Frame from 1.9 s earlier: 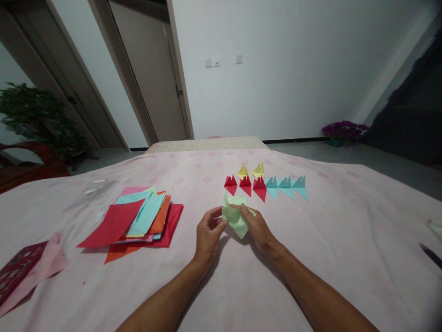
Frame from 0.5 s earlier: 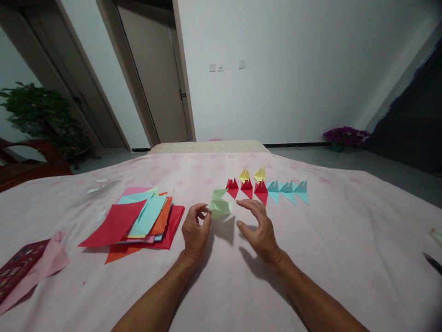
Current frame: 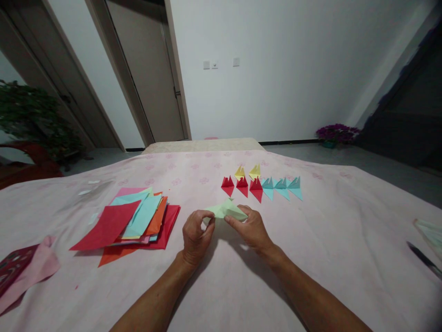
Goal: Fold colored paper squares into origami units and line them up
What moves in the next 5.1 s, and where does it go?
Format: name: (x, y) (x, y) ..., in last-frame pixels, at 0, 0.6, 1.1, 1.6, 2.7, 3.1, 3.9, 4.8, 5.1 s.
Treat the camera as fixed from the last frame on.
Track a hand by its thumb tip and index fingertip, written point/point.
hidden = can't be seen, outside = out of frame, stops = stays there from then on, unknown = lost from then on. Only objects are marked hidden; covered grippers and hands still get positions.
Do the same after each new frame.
light green origami paper: (227, 211) (229, 214) (232, 217) (233, 217) (221, 210) (220, 213) (209, 216) (215, 222) (216, 228)
left hand: (210, 220)/(212, 218) (213, 222)/(215, 221) (215, 223)/(220, 224) (218, 227)/(223, 228) (212, 212)/(202, 206) (211, 209)/(219, 201) (197, 218)/(211, 213) (211, 231)/(220, 219) (214, 237)/(221, 225)
right hand: (226, 217)/(227, 217) (231, 213)/(231, 209) (234, 212)/(234, 211) (235, 228)/(235, 226) (228, 216)/(237, 208) (226, 225)/(222, 221) (241, 232)/(221, 224) (233, 234)/(220, 231) (230, 237)/(222, 232)

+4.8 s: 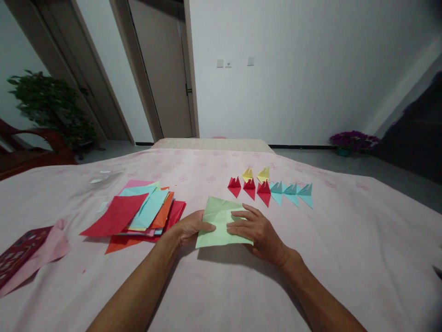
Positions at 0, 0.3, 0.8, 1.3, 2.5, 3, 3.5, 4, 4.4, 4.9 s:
light green origami paper: (222, 222) (222, 229) (222, 227) (225, 223) (237, 213) (238, 218) (240, 217) (240, 220) (237, 220) (237, 226)
left hand: (218, 232)/(226, 219) (220, 237)/(227, 226) (221, 227)/(226, 222) (222, 216)/(228, 227) (232, 220)/(227, 206) (234, 223)/(228, 225) (228, 220)/(222, 219) (227, 223)/(219, 215) stops
right hand: (239, 237)/(227, 232) (236, 239)/(228, 234) (243, 234)/(231, 232) (236, 223)/(236, 211) (245, 210)/(251, 219) (245, 210)/(251, 220) (248, 206)/(247, 210) (247, 209)/(246, 212) (245, 210)/(244, 214) (242, 214)/(241, 219)

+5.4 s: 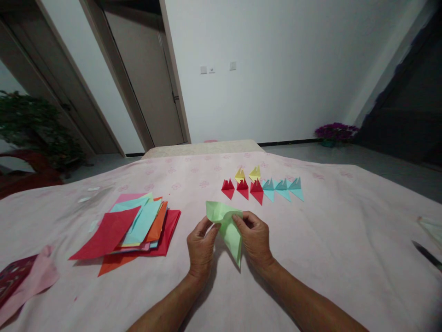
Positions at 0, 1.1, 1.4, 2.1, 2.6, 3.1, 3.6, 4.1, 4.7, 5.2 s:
light green origami paper: (228, 226) (225, 224) (230, 227) (237, 245) (237, 240) (230, 223) (228, 224) (226, 229) stops
left hand: (219, 224)/(215, 215) (216, 223)/(220, 220) (218, 226)/(210, 200) (225, 246)/(220, 245) (218, 241)/(219, 247) (211, 226)/(208, 213) (218, 229)/(220, 221) (216, 225)/(217, 222) (219, 226)/(215, 225) (217, 226)/(214, 231)
right hand: (234, 216)/(234, 220) (232, 217)/(233, 223) (234, 214)/(234, 216) (231, 228)/(229, 229) (234, 227)/(230, 230) (236, 211)/(238, 215) (234, 215)/(236, 221) (231, 219)/(233, 225) (233, 217)/(234, 220) (232, 216)/(233, 219)

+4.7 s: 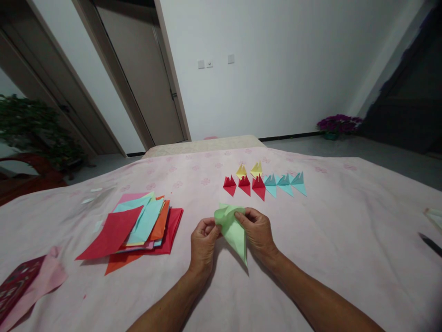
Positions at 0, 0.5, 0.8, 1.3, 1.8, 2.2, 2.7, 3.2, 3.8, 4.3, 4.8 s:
light green origami paper: (232, 228) (233, 227) (231, 227) (228, 220) (232, 223) (214, 206) (223, 206) (225, 209) (230, 212) (225, 208) (226, 208)
left hand: (222, 224)/(218, 223) (219, 224)/(216, 228) (219, 222)/(215, 227) (214, 224)/(215, 223) (220, 226)/(219, 226) (210, 214)/(206, 217) (216, 219)/(215, 218) (219, 223)/(218, 220) (225, 225)/(221, 225) (229, 226)/(222, 228) (228, 223)/(225, 221)
right hand: (235, 214)/(237, 217) (234, 213)/(236, 216) (237, 211)/(237, 215) (243, 207)/(239, 208) (241, 208)/(243, 215) (249, 218)/(238, 206) (235, 222)/(230, 222) (230, 230)/(230, 218) (232, 225)/(234, 216) (233, 215)/(235, 204) (229, 218)/(231, 215)

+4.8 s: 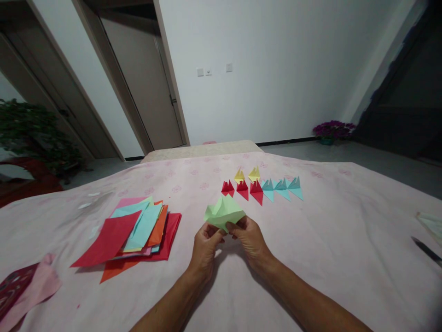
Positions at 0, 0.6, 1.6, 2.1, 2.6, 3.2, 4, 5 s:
light green origami paper: (224, 213) (225, 215) (221, 219) (222, 220) (212, 215) (212, 212) (224, 216) (228, 220)
left hand: (226, 228)/(223, 226) (230, 234)/(227, 229) (226, 229)/(224, 237) (225, 229)/(228, 235) (226, 232)/(227, 245) (205, 227)/(208, 221) (217, 233)/(221, 235) (221, 227)/(220, 226)
right hand: (227, 223)/(229, 220) (230, 221)/(232, 222) (225, 228)/(227, 231) (225, 224)/(225, 220) (237, 216)/(239, 217) (233, 219)/(239, 208) (234, 219)/(235, 217) (232, 221)/(233, 224)

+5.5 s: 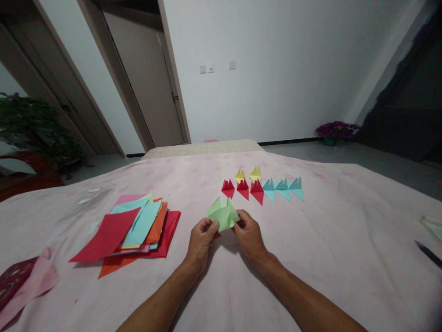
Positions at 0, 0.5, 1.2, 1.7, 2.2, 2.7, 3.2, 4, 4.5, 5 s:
light green origami paper: (224, 214) (223, 215) (220, 216) (220, 217) (210, 218) (226, 218) (226, 219) (225, 216) (227, 220) (221, 220)
left hand: (219, 222)/(218, 225) (219, 223)/(217, 224) (212, 222)/(211, 231) (214, 218)/(213, 220) (218, 226)/(213, 223) (214, 218)/(222, 220) (223, 226)/(219, 227) (223, 227)/(223, 227) (219, 224)/(223, 226) (213, 220)/(215, 221)
right hand: (229, 219)/(228, 217) (226, 221)/(230, 207) (226, 223)/(231, 216) (225, 224)/(229, 225) (226, 226)/(228, 207) (228, 223)/(230, 211) (225, 225)/(228, 217) (226, 225)/(232, 212) (230, 225)/(233, 227) (230, 224)/(238, 216)

